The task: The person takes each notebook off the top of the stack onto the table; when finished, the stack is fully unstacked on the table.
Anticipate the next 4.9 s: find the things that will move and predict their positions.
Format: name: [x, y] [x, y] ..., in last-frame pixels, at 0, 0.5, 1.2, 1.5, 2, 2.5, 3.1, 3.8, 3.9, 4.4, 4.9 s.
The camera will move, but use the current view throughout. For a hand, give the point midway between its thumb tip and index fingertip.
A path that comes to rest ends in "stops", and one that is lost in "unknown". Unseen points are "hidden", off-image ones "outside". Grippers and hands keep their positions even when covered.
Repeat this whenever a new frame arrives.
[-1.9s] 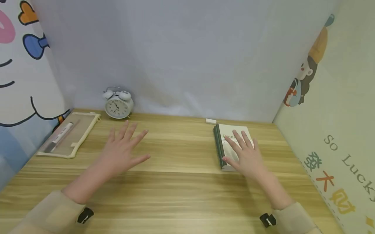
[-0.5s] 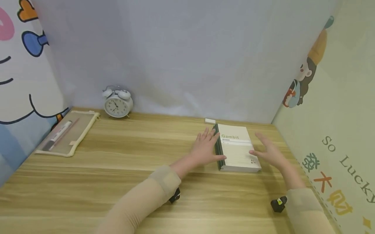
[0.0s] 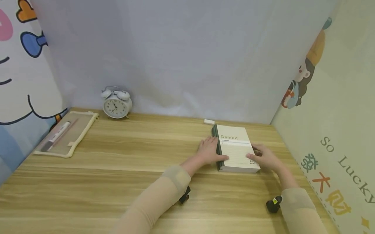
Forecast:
cream Gambit notebook: [236, 146] [237, 146] [235, 139] [230, 132] [216, 127] [198, 135] [193, 143] [191, 147] stops
left hand: [219, 145] [219, 144] [213, 138] [207, 133] [195, 125] [180, 133] [176, 142] [176, 147] [175, 148] [183, 147] [198, 146]
right hand: [242, 147] [243, 147] [244, 138] [240, 130] [228, 127] [208, 139] [202, 148] [201, 152] [201, 153] [209, 147] [230, 143]

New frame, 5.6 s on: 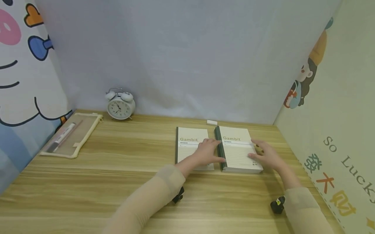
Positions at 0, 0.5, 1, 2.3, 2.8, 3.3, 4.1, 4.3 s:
cream Gambit notebook: [238, 148] [238, 148] [239, 147] [234, 137] [224, 131] [207, 128] [177, 128] [170, 132]
left hand: [219, 148] [220, 148] [219, 148] [213, 141] [204, 136] [186, 133] [159, 135] [154, 138]
right hand: [244, 145] [245, 147] [245, 147] [242, 134] [233, 130] [218, 136] [191, 139] [184, 141]

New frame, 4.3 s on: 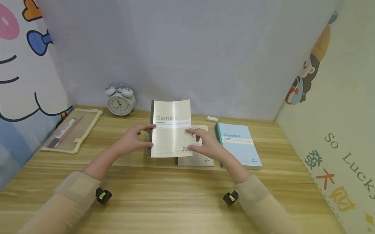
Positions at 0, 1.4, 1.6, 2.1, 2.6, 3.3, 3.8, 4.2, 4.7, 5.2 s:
cream Gambit notebook: [171, 128] [152, 142] stops
left hand: [154, 134] [139, 145] [138, 145] [145, 137] [165, 130] [201, 130] [213, 136] [218, 143] [219, 146] [220, 146]
right hand: [184, 138] [166, 151] [167, 149] [182, 140] [209, 135] [241, 133] [244, 139] [243, 145] stops

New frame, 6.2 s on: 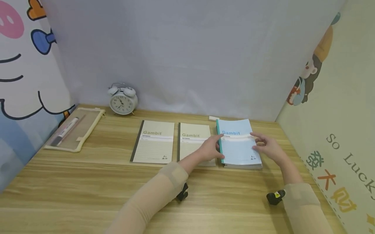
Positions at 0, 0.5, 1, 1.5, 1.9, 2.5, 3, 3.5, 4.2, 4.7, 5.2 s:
blue Gambit notebook: [238, 141] [231, 135] [223, 128] [211, 117] [195, 111] [163, 113] [139, 120] [123, 131] [114, 137] [111, 140] [112, 140]
left hand: [220, 143] [213, 135] [205, 128] [192, 118] [175, 114] [145, 114] [124, 117] [113, 128] [105, 134] [104, 137] [116, 129]
right hand: [245, 138] [239, 134] [232, 130] [222, 124] [208, 119] [180, 122] [156, 127] [140, 135] [131, 141] [131, 143] [140, 139]

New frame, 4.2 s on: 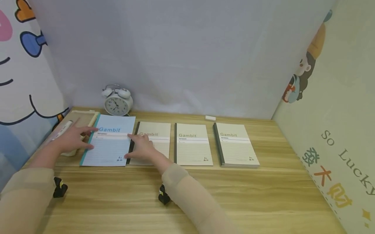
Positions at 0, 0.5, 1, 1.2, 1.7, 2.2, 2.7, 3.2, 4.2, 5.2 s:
left hand: [101, 137] [99, 139] [111, 131] [119, 128] [145, 125] [176, 126] [202, 130] [216, 138] [218, 143] [219, 140]
right hand: [127, 143] [127, 145] [136, 141] [145, 137] [177, 130] [213, 127] [234, 129] [240, 136] [238, 142] [242, 134]

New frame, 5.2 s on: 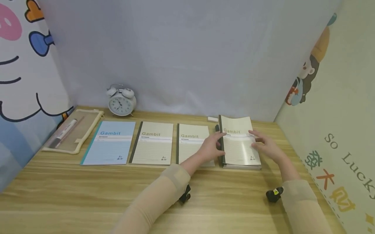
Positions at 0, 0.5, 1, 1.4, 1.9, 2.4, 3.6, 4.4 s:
cream Gambit notebook: [238, 140] [237, 137] [235, 131] [228, 126] [215, 121] [194, 123] [131, 173] [100, 194]
left hand: [221, 141] [219, 136] [216, 130] [209, 126] [194, 121] [171, 118] [121, 157] [94, 176]
right hand: [244, 136] [244, 133] [241, 129] [236, 126] [228, 122] [210, 124] [155, 160] [127, 179]

